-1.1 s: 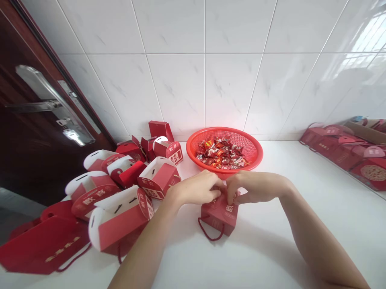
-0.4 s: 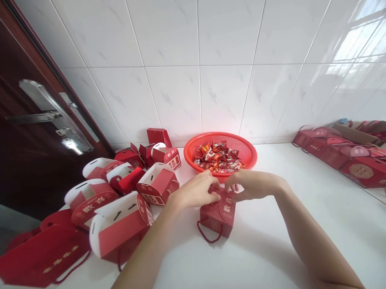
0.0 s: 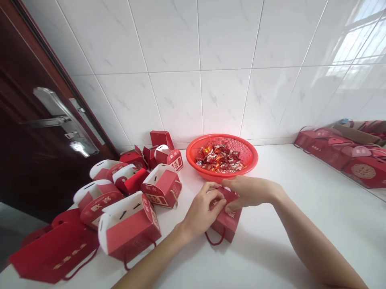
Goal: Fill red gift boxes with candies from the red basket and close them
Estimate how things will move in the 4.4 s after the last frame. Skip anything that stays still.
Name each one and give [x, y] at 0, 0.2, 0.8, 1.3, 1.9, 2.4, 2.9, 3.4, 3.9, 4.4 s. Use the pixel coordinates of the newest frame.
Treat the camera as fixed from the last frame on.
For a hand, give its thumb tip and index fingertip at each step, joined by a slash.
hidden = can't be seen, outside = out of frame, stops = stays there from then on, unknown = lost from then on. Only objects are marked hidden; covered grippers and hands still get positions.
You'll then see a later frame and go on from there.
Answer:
red gift box with cord handles: [224, 217] [223, 216] [215, 215] [211, 214] [214, 208] [215, 208] [212, 217] [211, 217] [260, 206] [298, 182]
left hand: [223, 199]/[225, 203] [222, 207]/[224, 201] [211, 204]/[215, 198] [205, 203]/[206, 190] [207, 195]/[198, 190] [199, 196]/[200, 188] [201, 203]/[204, 201] [210, 212]/[208, 194] [208, 209]/[209, 204] [212, 211]/[214, 215]
right hand: [228, 209]/[230, 199] [225, 218]/[227, 201] [222, 215]/[208, 190] [224, 199]/[216, 190] [230, 202]/[224, 191] [219, 211]/[209, 200] [206, 214]/[206, 206] [207, 203]/[214, 210] [269, 174]/[270, 177] [296, 158]/[300, 163]

